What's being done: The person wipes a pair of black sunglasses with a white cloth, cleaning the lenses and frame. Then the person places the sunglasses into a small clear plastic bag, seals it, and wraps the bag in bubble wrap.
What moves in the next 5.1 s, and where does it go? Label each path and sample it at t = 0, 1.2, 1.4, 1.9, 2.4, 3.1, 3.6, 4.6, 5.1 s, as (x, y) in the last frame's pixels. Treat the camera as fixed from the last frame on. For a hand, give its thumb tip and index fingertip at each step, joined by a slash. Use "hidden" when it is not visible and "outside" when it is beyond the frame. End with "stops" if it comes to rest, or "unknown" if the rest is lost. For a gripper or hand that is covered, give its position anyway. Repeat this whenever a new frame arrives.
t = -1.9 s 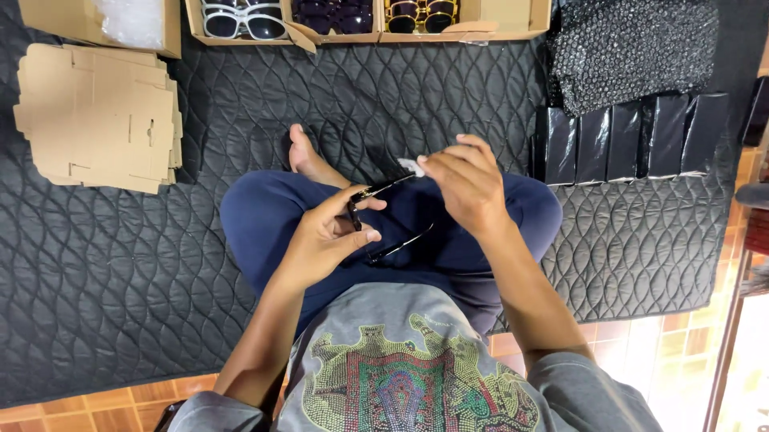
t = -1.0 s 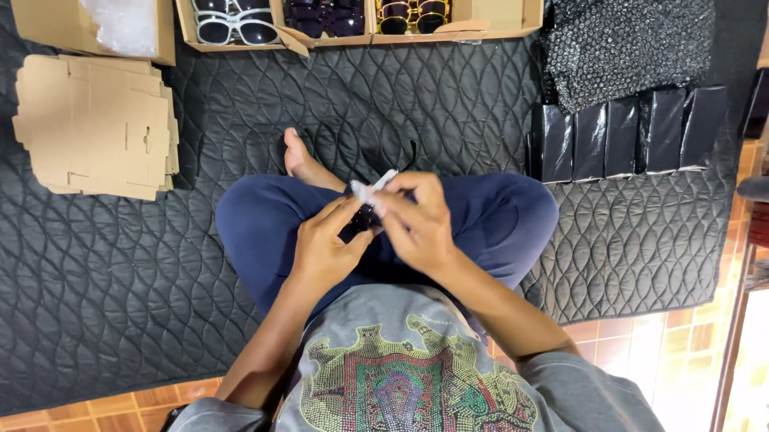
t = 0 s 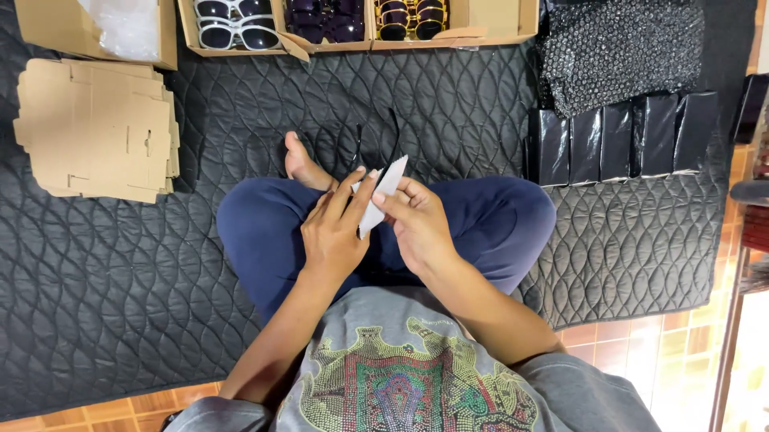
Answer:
black sunglasses: (368, 182) (323, 205) (322, 201) (336, 204) (336, 219) (346, 196) (374, 185) (374, 180) (377, 179)
white cleaning cloth: (381, 196) (464, 145) (423, 173) (384, 195) (418, 162) (390, 185) (416, 167) (442, 164) (380, 186)
left hand: (361, 201)/(377, 174) (316, 200)/(289, 167) (312, 196)/(286, 165) (330, 201)/(303, 171) (321, 206)/(316, 177) (312, 183)/(321, 183) (333, 200)/(327, 167) (354, 199)/(337, 175) (365, 202)/(351, 178)
right hand: (373, 194)/(376, 180) (475, 144)/(474, 132) (436, 174)/(444, 164) (382, 201)/(397, 185) (427, 148)/(424, 140) (395, 183)/(393, 171) (422, 152)/(415, 159) (465, 154)/(456, 156) (379, 206)/(374, 199)

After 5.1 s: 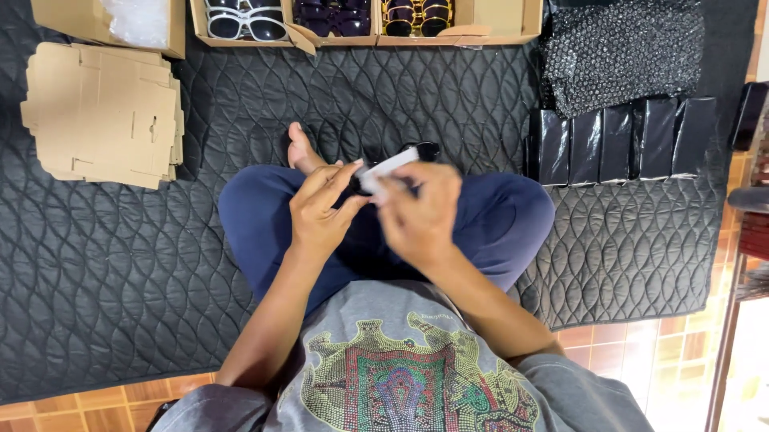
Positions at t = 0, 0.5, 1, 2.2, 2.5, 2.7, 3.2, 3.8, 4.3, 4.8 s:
black sunglasses: (382, 166) (381, 162) (381, 162) (392, 168) (385, 163) (376, 163) (374, 168) (378, 176) (386, 185) (361, 192)
white cleaning cloth: (384, 172) (379, 170) (362, 186) (357, 197) (367, 193) (376, 184) (375, 192) (462, 155) (360, 186) (366, 210)
left hand: (369, 188)/(356, 163) (359, 189)/(350, 167) (351, 182)/(346, 164) (358, 191)/(353, 174) (354, 193)/(352, 178) (359, 195)/(351, 177) (355, 196)/(349, 177) (355, 199)/(338, 177) (355, 200)/(344, 180) (348, 200)/(351, 178)
right hand: (383, 192)/(378, 185) (373, 194)/(369, 178) (359, 213)/(351, 199) (370, 208)/(363, 196) (376, 205)/(367, 193) (387, 196)/(379, 183) (386, 201)/(380, 193) (472, 164)/(465, 144) (368, 205)/(363, 196) (379, 212)/(375, 212)

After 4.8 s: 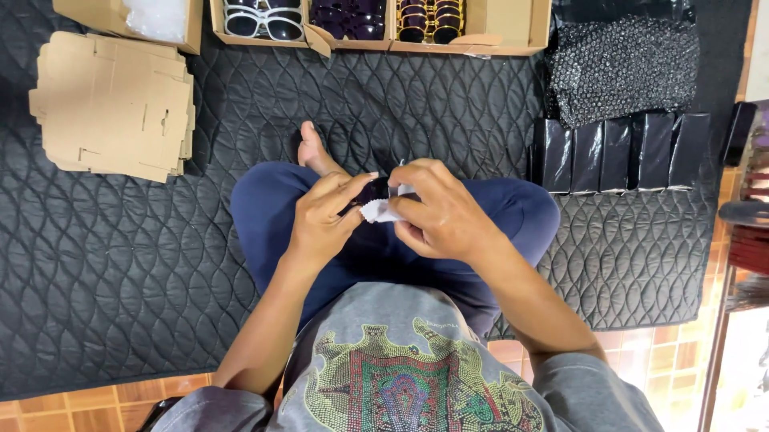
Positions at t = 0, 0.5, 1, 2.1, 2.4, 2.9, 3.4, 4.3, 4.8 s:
black sunglasses: (380, 188) (376, 185) (362, 196) (400, 193) (375, 195) (394, 188) (391, 188) (384, 194) (398, 192)
white cleaning cloth: (384, 206) (370, 205) (393, 183) (490, 163) (408, 192) (432, 179) (476, 177) (422, 181) (469, 177)
left hand: (366, 197)/(370, 174) (364, 195)/(366, 175) (377, 202)/(367, 174) (373, 209)/(368, 178) (377, 208)/(370, 176) (367, 203)/(361, 174) (365, 205)/(357, 176) (374, 211)/(366, 179) (371, 210)/(364, 180)
right hand: (398, 208)/(393, 209) (386, 211)/(380, 210) (403, 202)/(393, 191) (495, 178)/(487, 166) (411, 222)/(406, 195) (440, 202)/(436, 176) (492, 186)/(489, 173) (430, 204)/(417, 183) (488, 180)/(475, 165)

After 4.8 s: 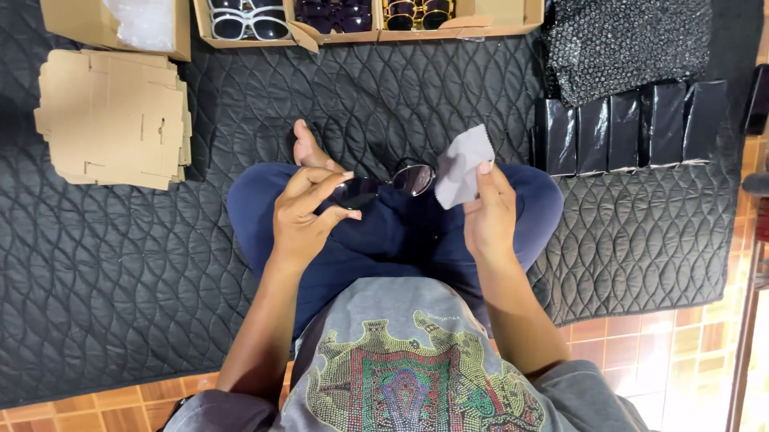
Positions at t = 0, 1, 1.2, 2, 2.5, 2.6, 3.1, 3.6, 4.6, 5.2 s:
black sunglasses: (386, 185) (379, 172) (372, 169) (401, 130) (427, 57) (429, 55) (474, 53) (445, 70) (398, 107) (395, 113)
white cleaning cloth: (463, 166) (447, 163) (435, 163) (475, 118) (504, 69) (506, 66) (504, 67) (492, 76) (494, 118) (453, 116)
left hand: (360, 205)/(349, 175) (343, 175)/(328, 134) (340, 163)/(327, 132) (321, 100)/(356, 94) (345, 24)/(359, 28) (347, 20)/(362, 25) (398, 59)/(416, 41) (374, 56)/(390, 33) (321, 34)/outside (324, 62)/(321, 18)
right hand: (482, 167)/(468, 153) (435, 164)/(444, 152) (425, 164)/(434, 156) (468, 81)/(457, 99) (495, 4)/(488, 29) (496, 1)/(489, 24) (482, 2)/(477, 29) (479, 16)/(466, 28) (479, 88)/(495, 56) (403, 138)/(432, 77)

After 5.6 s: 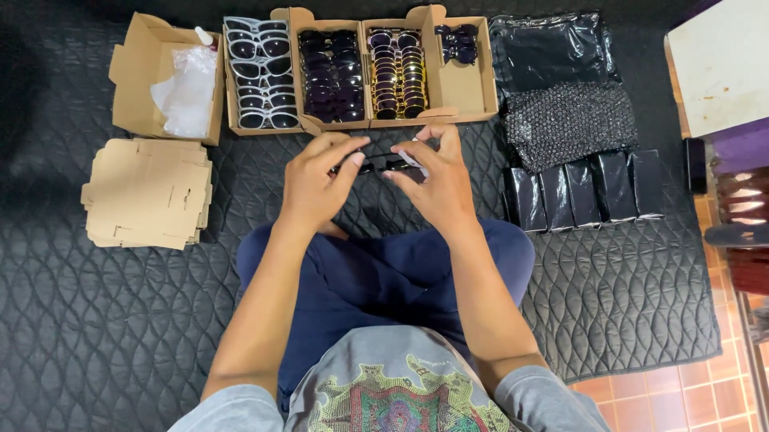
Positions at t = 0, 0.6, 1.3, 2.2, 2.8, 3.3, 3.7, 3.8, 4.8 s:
black sunglasses: (376, 164) (378, 162) (380, 172) (372, 186) (376, 197) (371, 198) (382, 171) (383, 168) (352, 186)
white cleaning cloth: (412, 162) (436, 154) (402, 183) (393, 201) (383, 198) (368, 190) (352, 175) (337, 173) (348, 146)
left hand: (362, 158)/(368, 138) (375, 177)/(363, 161) (387, 189)/(372, 171) (377, 206)/(370, 192) (382, 215)/(371, 199) (368, 221)/(359, 196) (323, 169)/(337, 168) (315, 168)/(330, 165) (316, 149)/(335, 134)
right hand: (387, 173)/(393, 151) (427, 154)/(437, 126) (418, 166)/(411, 160) (402, 187)/(417, 181) (393, 199)/(399, 169) (408, 202)/(411, 187) (414, 171)/(424, 162) (418, 167)/(427, 162) (376, 217)/(371, 222)

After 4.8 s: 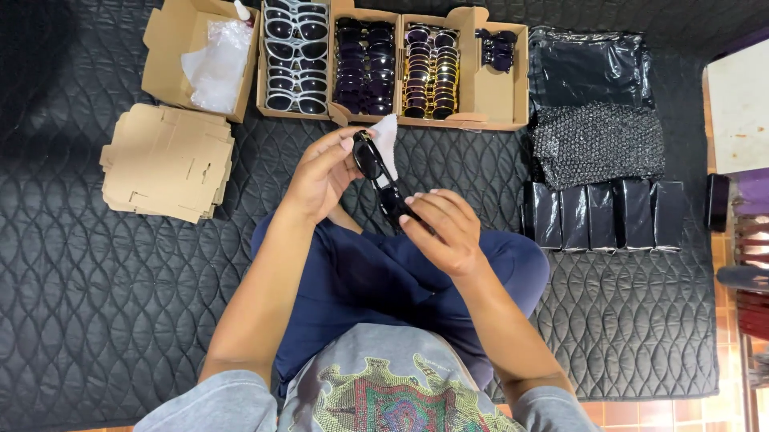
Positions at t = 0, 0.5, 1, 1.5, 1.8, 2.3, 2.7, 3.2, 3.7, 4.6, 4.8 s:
black sunglasses: (383, 182) (405, 166) (440, 198) (439, 203) (434, 195) (436, 195) (435, 191) (451, 198) (472, 221) (465, 229) (463, 233)
white cleaning cloth: (383, 140) (348, 166) (182, 77) (189, 37) (196, 54) (196, 54) (196, 54) (196, 54) hidden hidden hidden
small clear plastic bag: hidden hidden hidden hidden (227, 72) (219, 55) (250, 94) (371, 211) (386, 224) (407, 241) (407, 243)
left hand: (351, 140)/(371, 127) (333, 163)/(343, 147) (177, 90)/(184, 77) (186, 54)/(187, 38) (223, 70)/(192, 61) (192, 53)/(200, 49) (257, 100)/(239, 78) (367, 208)/(359, 203) (393, 218)/(392, 217) (407, 234)/(395, 250) (409, 238)/(396, 248)
right hand: (406, 217)/(399, 222) (427, 184)/(439, 181) (460, 215)/(471, 212) (457, 220)/(467, 211) (448, 207)/(458, 203) (451, 210)/(462, 206) (452, 210)/(463, 207) (466, 219)/(474, 215) (493, 234)/(505, 234) (501, 227)/(511, 217) (498, 228)/(507, 217)

